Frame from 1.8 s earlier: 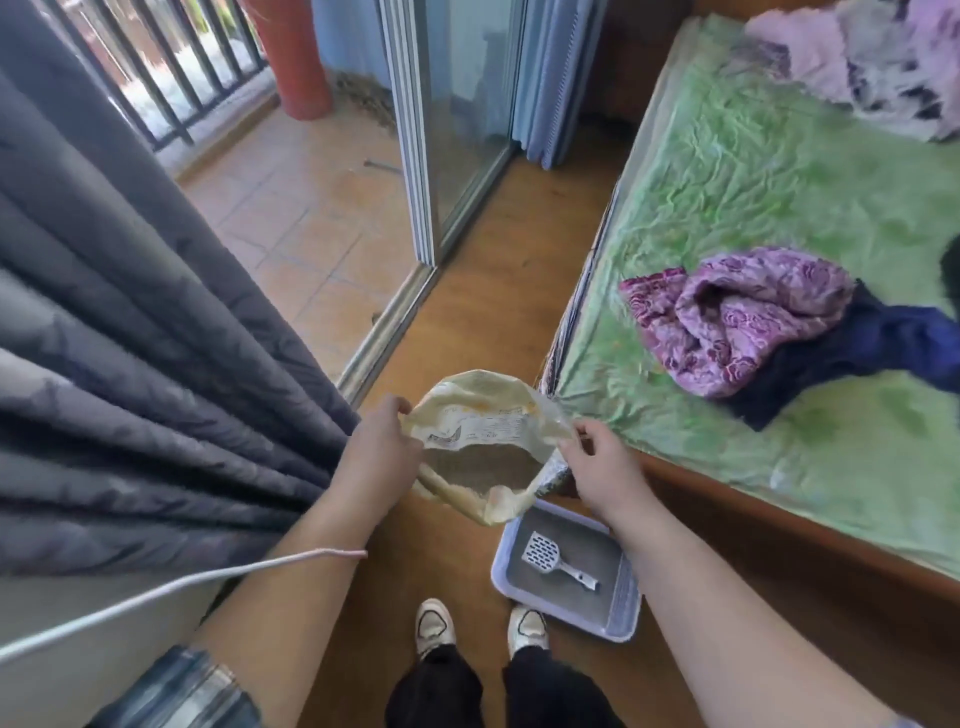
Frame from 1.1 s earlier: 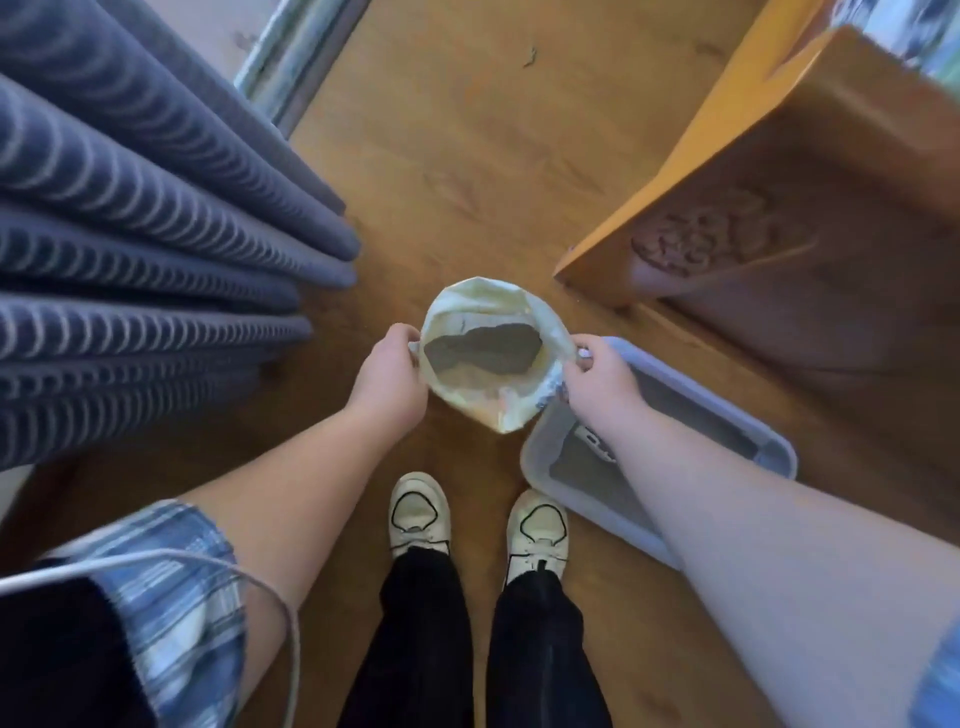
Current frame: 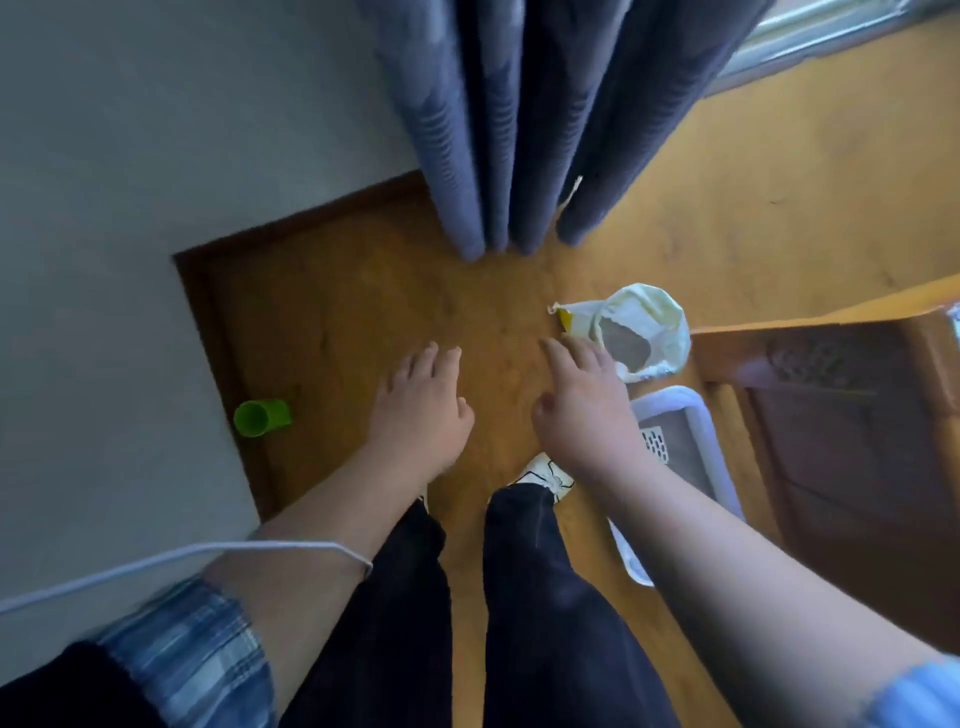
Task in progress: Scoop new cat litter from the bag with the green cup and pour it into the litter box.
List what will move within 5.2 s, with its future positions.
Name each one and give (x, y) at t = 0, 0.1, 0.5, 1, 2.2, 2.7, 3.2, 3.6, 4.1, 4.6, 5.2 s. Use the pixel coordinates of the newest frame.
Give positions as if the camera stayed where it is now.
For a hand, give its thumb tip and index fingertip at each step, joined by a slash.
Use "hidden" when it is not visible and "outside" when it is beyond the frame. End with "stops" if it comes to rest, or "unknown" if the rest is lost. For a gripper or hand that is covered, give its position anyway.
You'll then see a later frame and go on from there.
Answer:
green plastic cup: (259, 417) (259, 417) (259, 417) (259, 417) outside hidden hidden hidden outside (701, 353) (633, 332)
left hand: (460, 393)/(452, 339) (411, 414)/(398, 362) (212, 516)/(196, 479) (234, 465)/(223, 454) outside unknown
right hand: (547, 398)/(550, 339) (492, 408)/(488, 349) (285, 475)/(281, 426) (269, 444)/(249, 423) outside unknown

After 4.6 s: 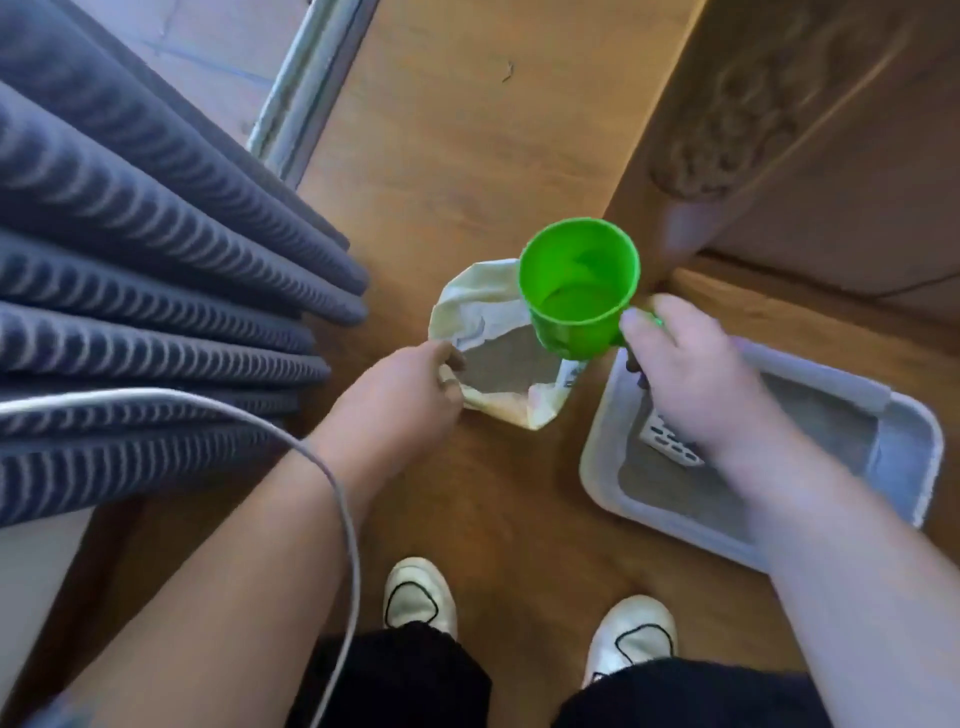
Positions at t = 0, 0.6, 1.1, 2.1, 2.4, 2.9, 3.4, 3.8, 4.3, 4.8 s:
yellow and white cat litter bag: (495, 345) (512, 345) (561, 305) (530, 363) (519, 352) (487, 339) (482, 318) stops
green plastic cup: (579, 287) (488, 344) (569, 320) (477, 405) (480, 365) (514, 334) (739, 365) (820, 500) (771, 509) (766, 501)
left hand: (457, 375)/(475, 362) (438, 386)/(445, 385) (446, 400)/(459, 390) (416, 443)/(448, 406) (417, 404)/(426, 385) (445, 372)/(442, 356) (585, 362)/(594, 317) (661, 409)/(672, 369) (658, 423)/(653, 397) (651, 414)/(653, 389)
right hand: (621, 307)/(643, 355) (503, 339)/(531, 354) (532, 343)/(526, 334) (458, 385)/(473, 398) (524, 355)/(526, 360) (576, 338)/(581, 370) (773, 369)/(802, 411) (820, 475)/(845, 523) (732, 456)/(765, 501) (724, 450)/(757, 498)

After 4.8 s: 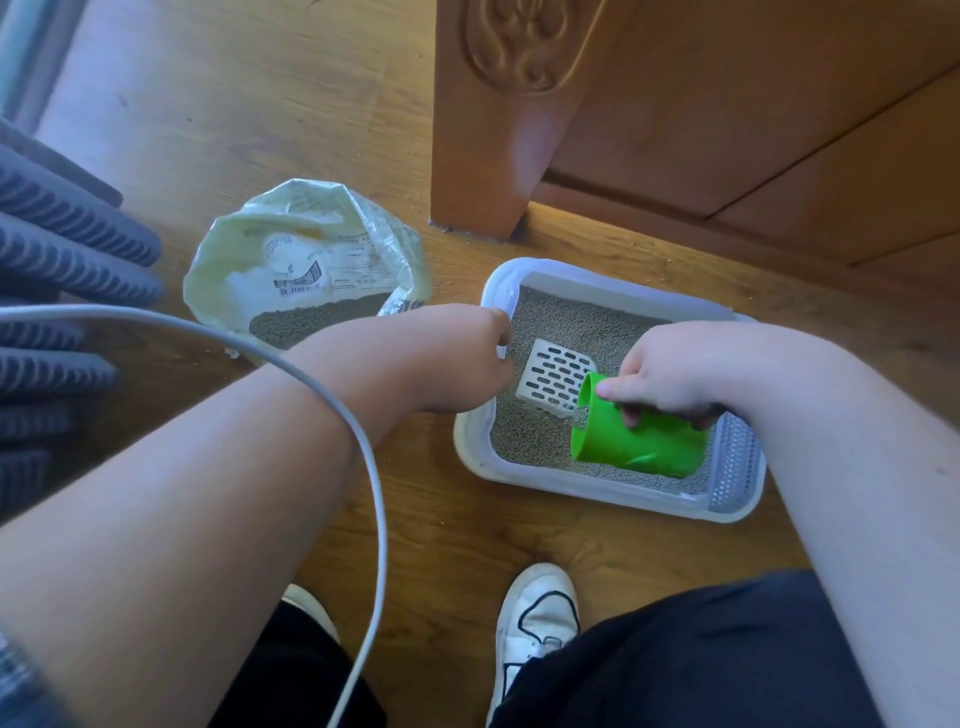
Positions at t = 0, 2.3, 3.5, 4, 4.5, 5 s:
yellow and white cat litter bag: (306, 267) (330, 303) (422, 278) (395, 279) (362, 294) (330, 291)
green plastic cup: (636, 429) (352, 173) (368, 305) (332, 293) (294, 289) (317, 241)
left hand: (507, 353)/(510, 327) (229, 251)/(241, 242) (250, 247)/(251, 267) (253, 253)/(271, 257) (196, 232)/(213, 228) (177, 243)/(182, 258)
right hand: (590, 383)/(629, 429) (387, 78)/(451, 161) (371, 317)/(389, 312) (315, 300)/(345, 323) (300, 283)/(315, 304) (385, 238)/(392, 275)

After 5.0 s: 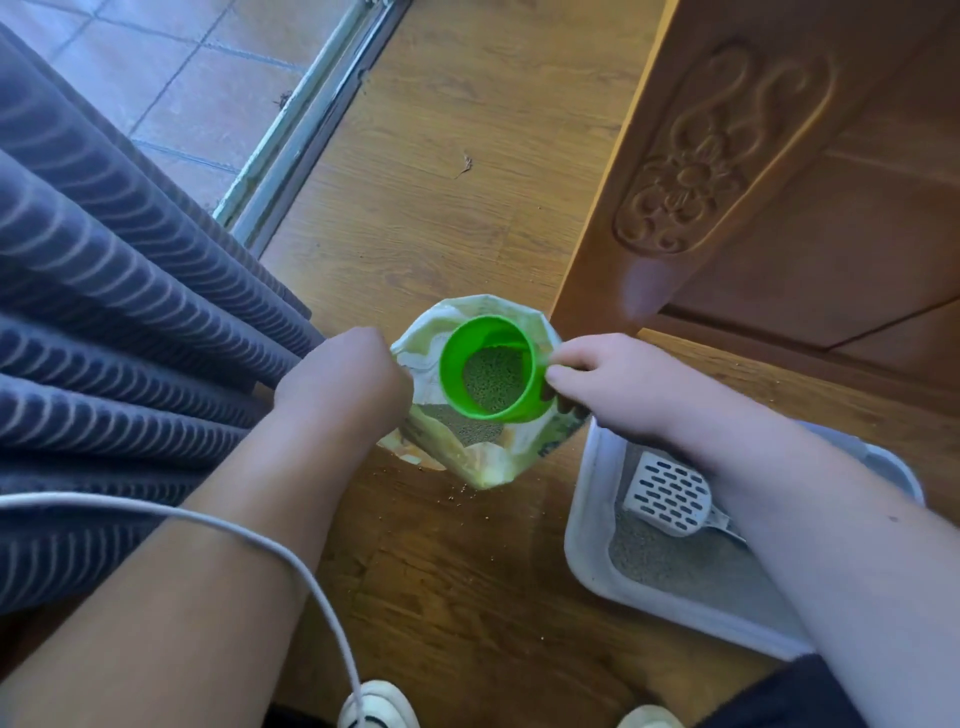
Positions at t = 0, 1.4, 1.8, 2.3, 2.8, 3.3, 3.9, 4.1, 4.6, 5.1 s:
yellow and white cat litter bag: (480, 402) (468, 326) stops
green plastic cup: (495, 369) (804, 495) (762, 480) (839, 493) outside outside (789, 538) (790, 548) (665, 361) (530, 307)
left hand: (388, 365)/(385, 375) (617, 442)/(627, 385) (604, 432)/(606, 393) (642, 437)/(642, 396) (706, 456)/(713, 419) (698, 452)/(699, 414) (630, 438)/(630, 400) (616, 443)/(617, 401) (581, 381)/(598, 359) (418, 392)/(428, 326)
right hand: (550, 369)/(552, 398) (761, 432)/(804, 484) (727, 420)/(766, 470) (804, 427)/(847, 480) (940, 491)/outside (909, 528)/outside (726, 453)/(780, 502) (719, 462)/(780, 509) (699, 348)/(711, 382) (589, 269)/(606, 319)

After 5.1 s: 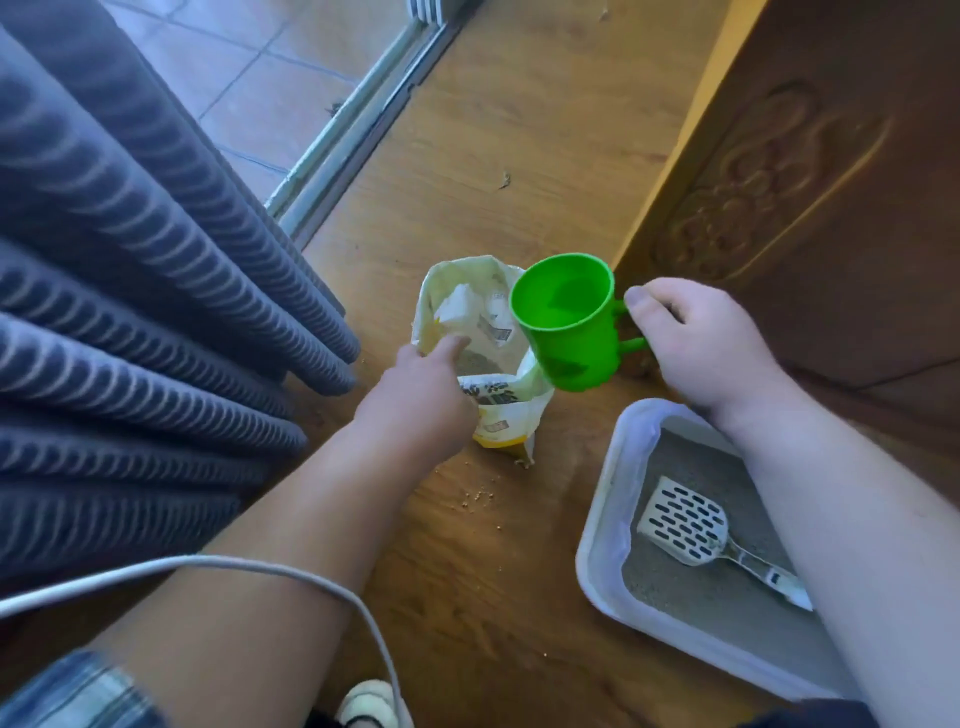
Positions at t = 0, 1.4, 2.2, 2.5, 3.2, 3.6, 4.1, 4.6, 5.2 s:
yellow and white cat litter bag: (483, 348) (476, 372) (500, 382) hidden hidden hidden hidden hidden outside
green plastic cup: (570, 320) (461, 376) (477, 391) hidden hidden hidden hidden hidden outside
left hand: (449, 394)/(464, 331) (410, 342)/(405, 318) (364, 360)/(361, 365) unknown
right hand: (629, 288)/(642, 338) (532, 374)/(568, 358) (646, 415)/(646, 396) unknown

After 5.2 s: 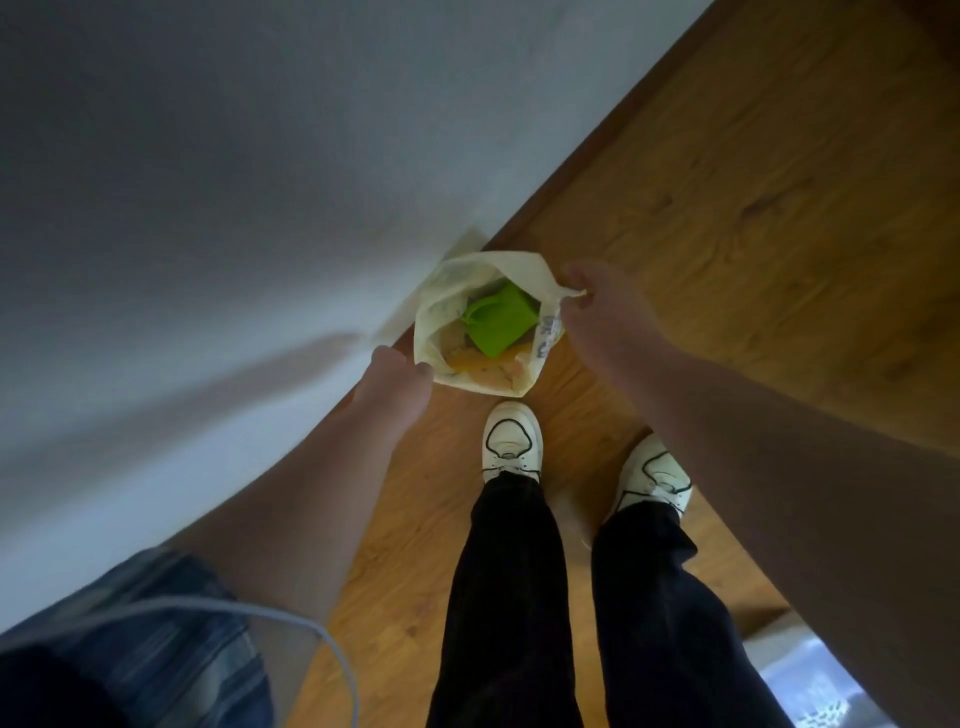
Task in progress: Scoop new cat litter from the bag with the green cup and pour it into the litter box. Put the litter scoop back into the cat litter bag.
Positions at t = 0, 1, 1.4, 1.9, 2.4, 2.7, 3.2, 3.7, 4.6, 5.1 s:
yellow and white cat litter bag: (489, 324) (530, 521) (530, 521) hidden hidden hidden hidden hidden hidden hidden
white slotted litter scoop: (825, 714) (825, 714) (825, 714) (825, 714) (825, 714) (825, 714) (825, 714) outside outside hidden

